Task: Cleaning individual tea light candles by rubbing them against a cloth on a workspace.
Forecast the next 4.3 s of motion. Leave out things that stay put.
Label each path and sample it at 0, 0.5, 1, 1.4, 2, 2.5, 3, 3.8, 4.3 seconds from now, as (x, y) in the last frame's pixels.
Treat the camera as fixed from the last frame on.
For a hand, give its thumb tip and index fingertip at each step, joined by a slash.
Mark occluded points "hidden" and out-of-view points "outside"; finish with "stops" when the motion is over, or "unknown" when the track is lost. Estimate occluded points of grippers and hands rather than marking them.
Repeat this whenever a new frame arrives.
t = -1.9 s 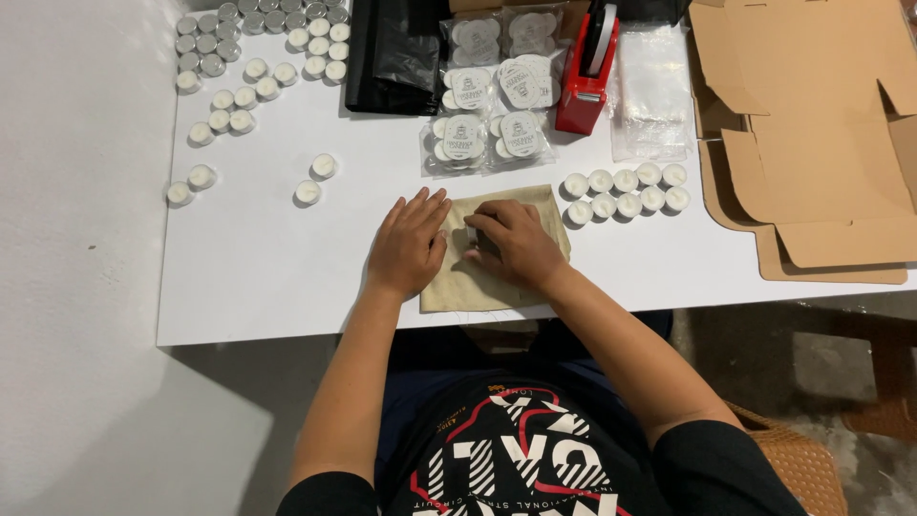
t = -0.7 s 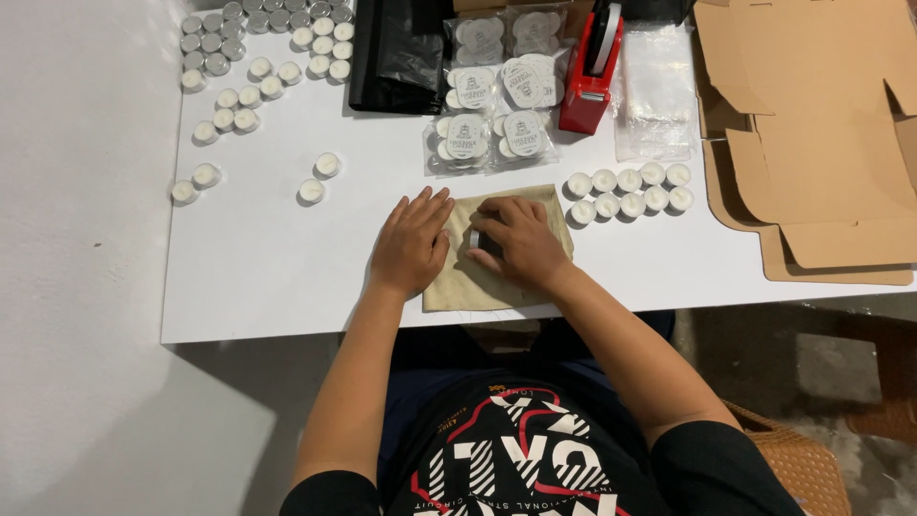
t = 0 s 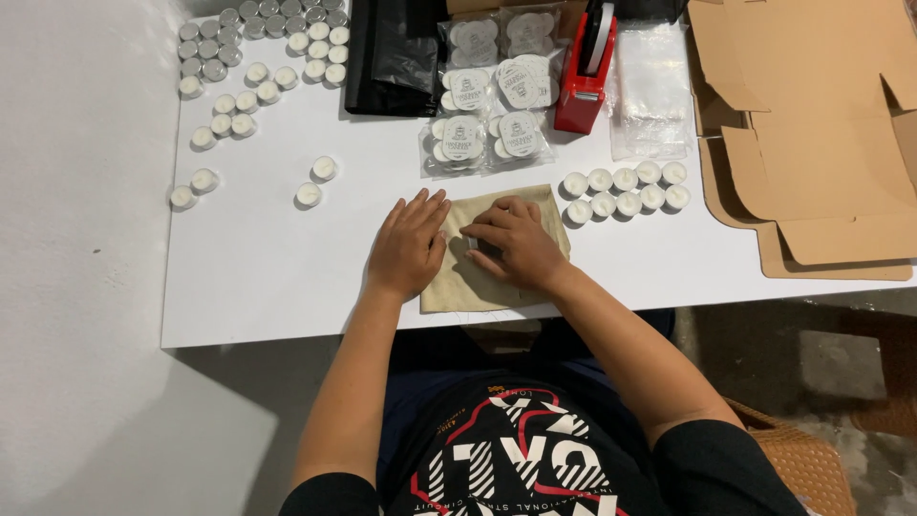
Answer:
white tea light candle: (473, 242) (470, 237) (469, 230) (464, 239) (474, 247) (483, 240) (516, 268) (579, 245) (584, 240)
left hand: (444, 233)/(451, 203) (443, 233)/(450, 203) (444, 234)/(451, 204) (443, 233)/(451, 203) (480, 279)/(451, 203) (481, 281)/(451, 203) (480, 283)/(451, 203) (483, 281)/(451, 203) (329, 189)/(304, 173)
right hand: (469, 254)/(466, 234) (467, 251)/(464, 230) (468, 249)/(465, 217) (463, 250)/(468, 229) (467, 261)/(464, 240) (480, 252)/(475, 231) (513, 283)/(506, 259) (545, 248)/(565, 235) (482, 272)/(487, 254)

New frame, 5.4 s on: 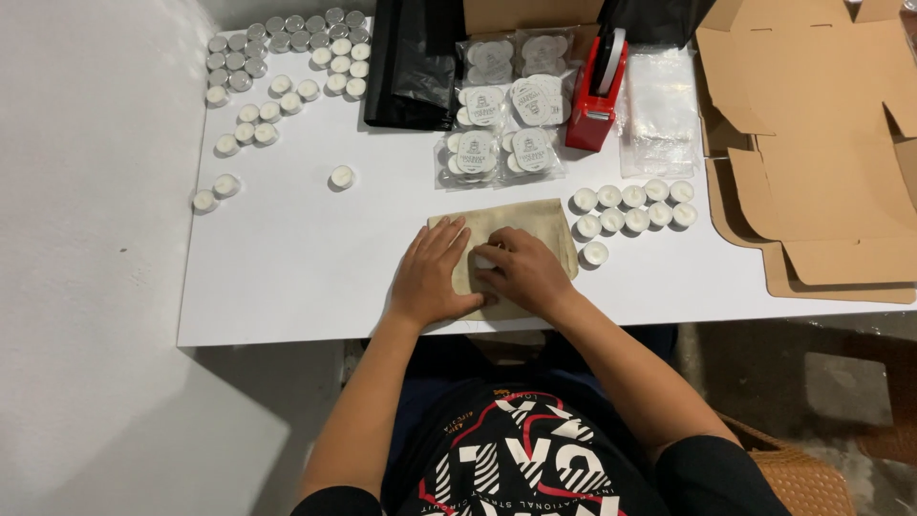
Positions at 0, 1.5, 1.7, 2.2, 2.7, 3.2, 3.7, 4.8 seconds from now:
white tea light candle: (484, 259) (503, 241) (502, 242) (501, 239) (500, 247) (510, 248) (504, 231) (485, 265)
white tea light candle: (269, 110) (269, 108) (274, 114) (329, 212) (377, 232) stops
white tea light candle: (248, 113) (247, 112) (251, 116) (306, 204) (353, 224) stops
white tea light candle: (203, 201) (202, 158) (206, 162) (247, 240) (294, 252) stops
left hand: (488, 300)/(468, 232) (307, 130)/(263, 105) (306, 135)/(268, 111) (350, 243)/(325, 203) (454, 289)/(428, 240) (496, 302)/(476, 238) (494, 300)/(475, 235) (484, 306)/(467, 233)
right hand: (481, 271)/(479, 250) (501, 253)/(501, 234) (500, 252)/(500, 235) (499, 251)/(498, 231) (496, 258)/(493, 238) (509, 259)/(502, 238) (504, 240)/(499, 224) (485, 272)/(477, 253)

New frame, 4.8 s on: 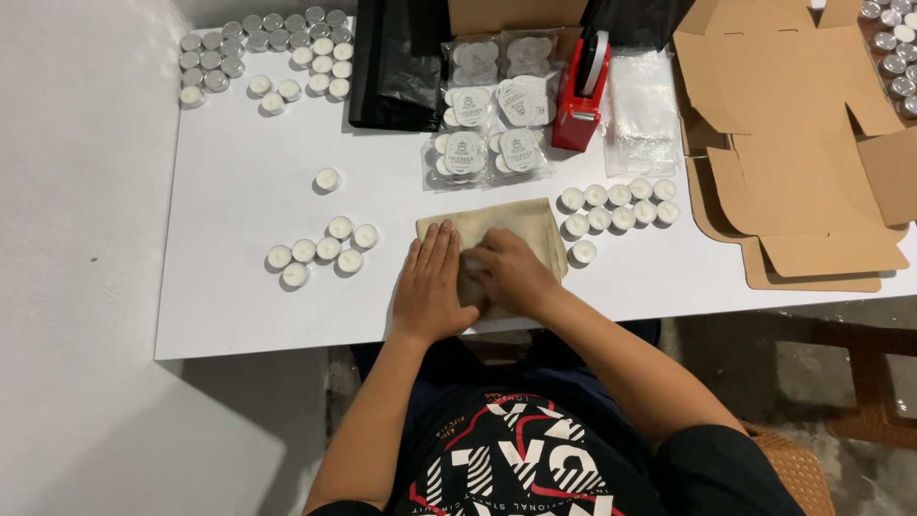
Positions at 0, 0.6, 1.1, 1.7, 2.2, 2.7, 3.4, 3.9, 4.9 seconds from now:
white tea light candle: (474, 265) (492, 275) (503, 255) (497, 226) (488, 224) (492, 232) (489, 258) (489, 244) (483, 249)
left hand: (474, 307)/(456, 234) (483, 305)/(456, 233) (490, 304)/(456, 233) stops
right hand: (473, 273)/(466, 254) (490, 286)/(483, 268) (504, 263)/(498, 249) (498, 231)/(490, 216) (488, 231)/(480, 215) (489, 237)/(483, 222) (485, 266)/(488, 246) (483, 260)/(482, 234) (483, 256)/(477, 237)

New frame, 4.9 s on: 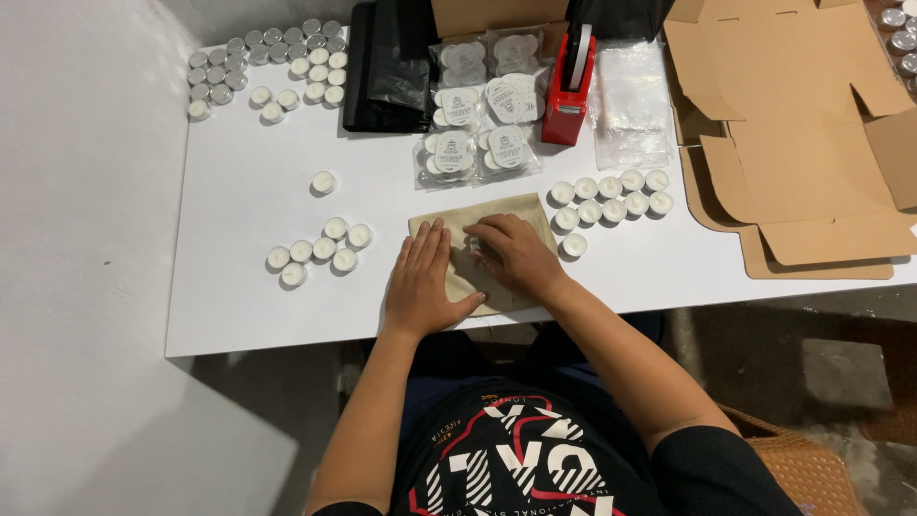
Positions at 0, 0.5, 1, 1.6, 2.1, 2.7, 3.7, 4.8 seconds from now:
white tea light candle: (474, 245) (478, 240) (476, 241) (472, 243) (474, 254) (474, 248) (473, 256) (489, 287)
left hand: (484, 300)/(448, 233) outside/(840, 432) unknown
right hand: (474, 252)/(468, 233) (474, 251)/(474, 226) (473, 255)/(471, 230) (472, 256)/(466, 233) (467, 261)/(472, 242) (470, 258)/(471, 241) (466, 267)/(472, 244) (489, 298)/(481, 273)

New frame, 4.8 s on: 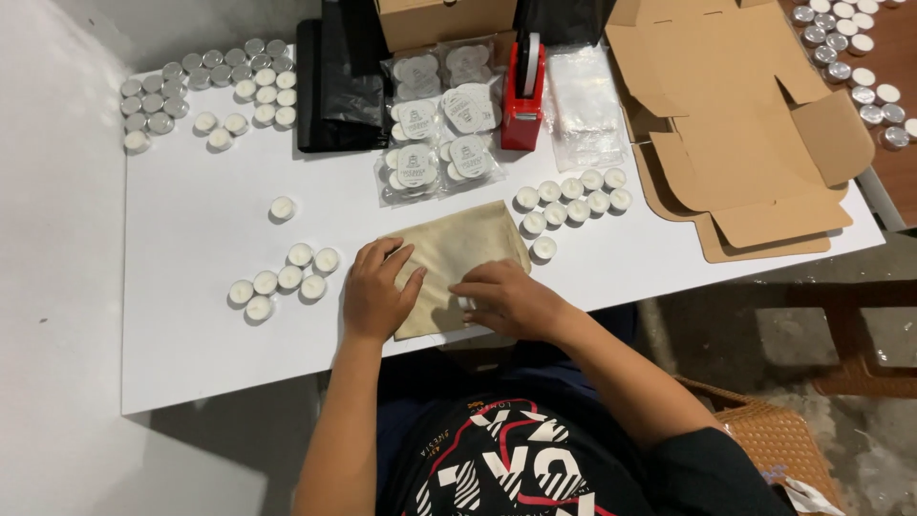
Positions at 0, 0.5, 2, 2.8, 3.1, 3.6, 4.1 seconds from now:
white tea light candle: (467, 301) (565, 238) stops
white tea light candle: (325, 259) (325, 259) (446, 269) (466, 277) (443, 276) (461, 279) (473, 246)
left hand: (423, 269)/(410, 249) (423, 268)/(411, 248) (451, 300)/(428, 244) (462, 307)/(426, 242) (451, 305)/(426, 240) (455, 305)/(419, 234) (461, 308)/(419, 235)
right hand: (468, 311)/(458, 288) (564, 256)/(572, 228) (461, 282)/(454, 251) (464, 285)/(457, 263) (446, 283)/(437, 263) (461, 286)/(455, 267) (467, 259)/(462, 242)

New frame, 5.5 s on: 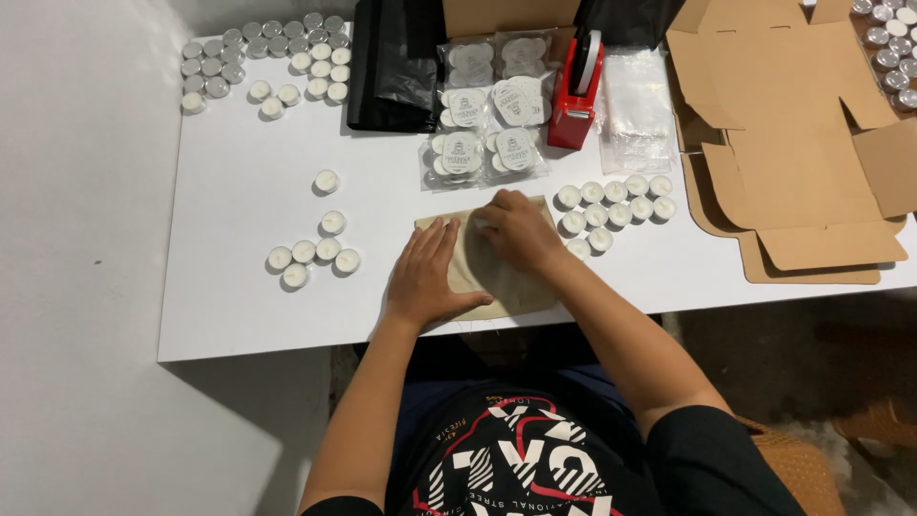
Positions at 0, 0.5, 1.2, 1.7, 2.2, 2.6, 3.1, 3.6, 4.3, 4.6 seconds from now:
white tea light candle: (484, 224) (470, 235) (490, 279) (480, 242) (480, 240) (479, 261) (479, 251) (477, 246) (481, 262) (479, 253)
right hand: (487, 236)/(482, 222) (472, 248)/(472, 236) (489, 289)/(482, 269) (482, 253)/(477, 230) (480, 252)/(474, 228) (472, 271)/(475, 250) (471, 261)/(473, 240) (472, 262)/(475, 238) (474, 273)/(478, 250) (479, 255)/(473, 242)

